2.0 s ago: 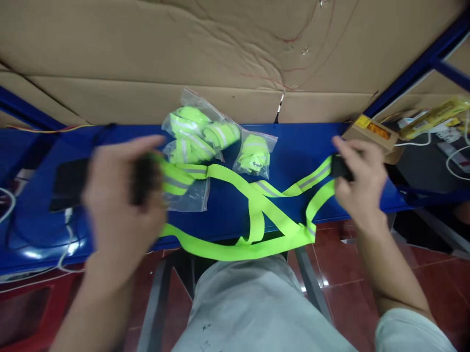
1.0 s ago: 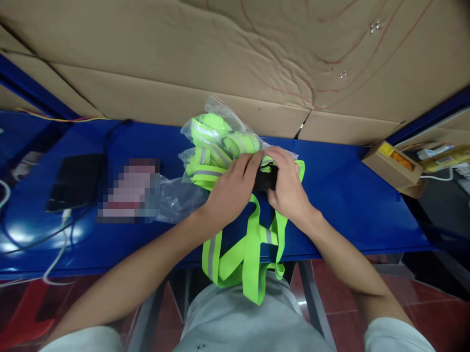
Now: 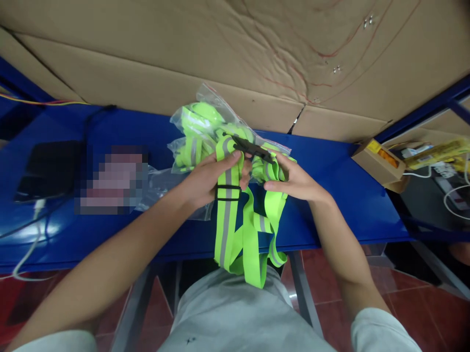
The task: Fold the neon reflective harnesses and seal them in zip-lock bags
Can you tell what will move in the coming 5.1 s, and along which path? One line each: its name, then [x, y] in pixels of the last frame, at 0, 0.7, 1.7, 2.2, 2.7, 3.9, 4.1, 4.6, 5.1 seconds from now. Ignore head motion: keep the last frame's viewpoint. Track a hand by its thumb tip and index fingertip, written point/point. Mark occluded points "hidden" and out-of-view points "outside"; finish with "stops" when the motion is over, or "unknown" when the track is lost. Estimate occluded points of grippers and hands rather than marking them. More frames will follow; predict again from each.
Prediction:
neon reflective harness: [248, 205] [249, 206] [245, 196] [244, 186] [230, 199] [239, 171] [225, 153] [220, 146] [221, 147]
left hand: [250, 152]/[248, 162] [255, 161]/[263, 174] [268, 169]/[269, 154] [267, 169]/[270, 178] [236, 129]/[251, 145] [214, 106]/[245, 123] [223, 127]/[237, 127] [209, 116]/[224, 105] [205, 119]/[213, 123]
right hand: [261, 188]/[255, 152] [270, 172]/[264, 182] [255, 153]/[245, 124] [245, 137]/[249, 122] [229, 156]/[229, 153] [248, 146]/[217, 130] [256, 146]/[224, 118] [261, 172]/[274, 167] [255, 178]/[250, 169]

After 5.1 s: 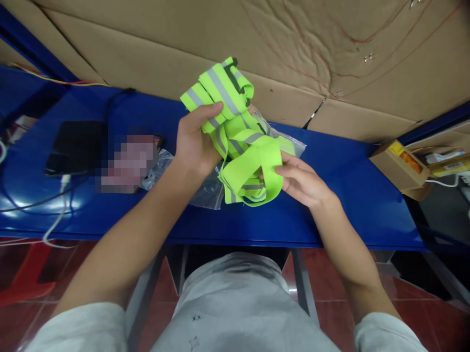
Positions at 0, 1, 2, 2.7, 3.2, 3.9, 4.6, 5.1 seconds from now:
neon reflective harness: [239, 135] [224, 122] [186, 107] [184, 122] [271, 127] [276, 165] [273, 185] [273, 180]
left hand: [225, 103]/[234, 109] [208, 95]/[214, 79] [90, 43]/[131, 4] [88, 52]/[143, 10] [276, 148]/[276, 113] [287, 161]/[287, 150] [285, 184]/[276, 143] [279, 168]/[286, 169]

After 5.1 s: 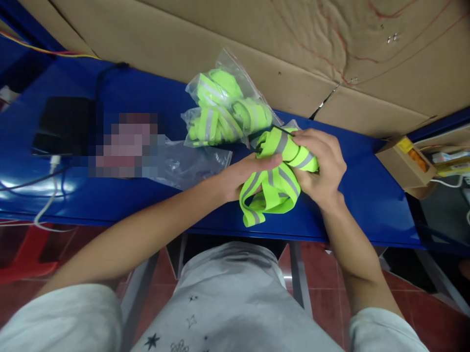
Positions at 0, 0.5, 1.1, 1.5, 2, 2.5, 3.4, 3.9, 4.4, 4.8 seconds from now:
neon reflective harness: [278, 171] [257, 167] [254, 141] [266, 143] [266, 149] [289, 138] [267, 144] [291, 169] [297, 162] [273, 175]
clear zip-lock bag: [187, 164] [187, 164] [187, 164] [187, 164] [187, 164] [187, 164] [187, 164] [187, 164] [187, 164] [187, 191]
left hand: [287, 158]/[292, 160] [273, 152]/[274, 148] [258, 124]/[262, 122] [270, 154]/[259, 106] [276, 159]/[266, 106] [295, 179]/[293, 158] [275, 148]/[273, 141] [291, 194]/[301, 150] [223, 205]/[229, 164] [231, 194]/[227, 184]
right hand: [289, 161]/[287, 140] [289, 175]/[266, 151] [242, 194]/[245, 204] [325, 189]/[348, 159] [272, 154]/[272, 131] [289, 138]/[297, 122] [286, 170]/[268, 147] [294, 185]/[292, 126] [290, 171]/[291, 146] [267, 183]/[272, 158]

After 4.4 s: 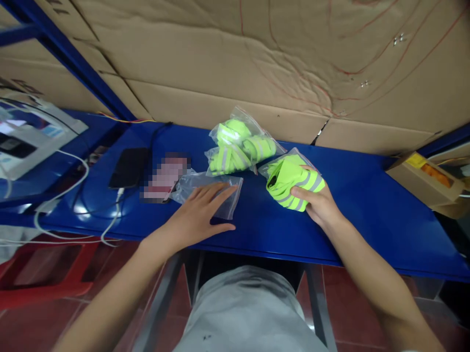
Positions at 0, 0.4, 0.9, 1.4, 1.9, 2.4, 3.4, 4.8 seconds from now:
neon reflective harness: [295, 184] [276, 196] [272, 202] [270, 209] [266, 213] [277, 200] [278, 197] [273, 185]
clear zip-lock bag: [208, 191] [205, 211] [211, 213] [213, 216] [212, 206] [221, 201] [232, 198] [250, 184]
left hand: [235, 224]/[240, 188] [243, 214]/[239, 205] [246, 215]/[244, 219] [255, 217]/[254, 218] [249, 235]/[258, 185] [255, 230]/[254, 176] [278, 221]/[283, 178] [277, 198]/[309, 182]
right hand: [288, 192]/[290, 171] [271, 203]/[275, 181] [268, 207]/[269, 187] [263, 214]/[267, 196] [260, 217]/[263, 202] [273, 203]/[268, 191] [278, 193]/[281, 179] [278, 195]/[287, 186]

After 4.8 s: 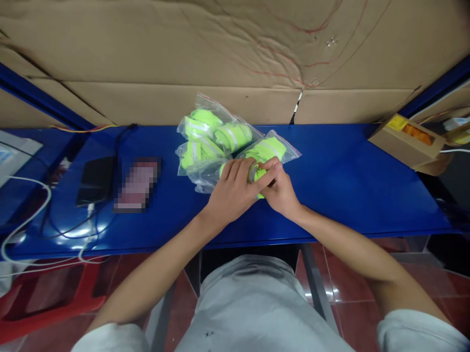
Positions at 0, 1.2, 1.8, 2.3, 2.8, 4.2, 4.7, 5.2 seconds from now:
neon reflective harness: [246, 173] [217, 207] [219, 200] [223, 197] [222, 195] [229, 208] stops
clear zip-lock bag: [224, 176] [216, 201] [223, 192] [225, 191] [226, 187] [230, 201] stops
left hand: [256, 186]/[280, 163] [242, 191]/[251, 189] [230, 164]/[240, 181] [219, 159]/[237, 169] [213, 157]/[232, 160] [233, 168]/[251, 173] [232, 165]/[236, 178] [237, 174]/[239, 181]
right hand: [254, 183]/[262, 172] [243, 194]/[231, 187] [256, 178]/[265, 181] [257, 182]/[262, 186] [258, 176]/[261, 177] [253, 186]/[258, 186] [250, 183]/[254, 185] [248, 188]/[251, 188]

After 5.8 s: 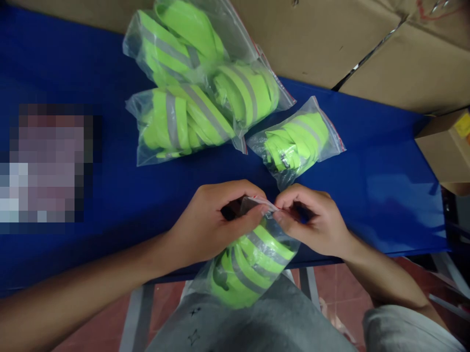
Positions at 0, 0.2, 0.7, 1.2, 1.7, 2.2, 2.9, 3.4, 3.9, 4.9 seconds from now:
neon reflective harness: [250, 264] [251, 266] [251, 267] [249, 271] [251, 267] [248, 272] [248, 259] [226, 275] [221, 276] [251, 240]
clear zip-lock bag: [248, 254] [249, 257] [250, 258] [248, 263] [250, 258] [251, 262] [258, 249] [239, 267] [236, 267] [261, 235]
left hand: [268, 208]/[268, 210] [265, 208]/[265, 213] [266, 210]/[268, 210] [265, 206]/[265, 212] [263, 197]/[269, 205] [273, 211]/[269, 216] [282, 241]/[285, 210] [269, 251]/[266, 249] [258, 241]/[259, 246] [270, 263]/[275, 192]
right hand: [273, 216]/[278, 216] [272, 215]/[277, 215] [270, 212]/[275, 213] [270, 211]/[275, 215] [270, 210]/[274, 209] [271, 207]/[269, 208] [284, 195]/[283, 196] [279, 214]/[274, 210] [279, 222]/[272, 215] [303, 182]/[303, 194]

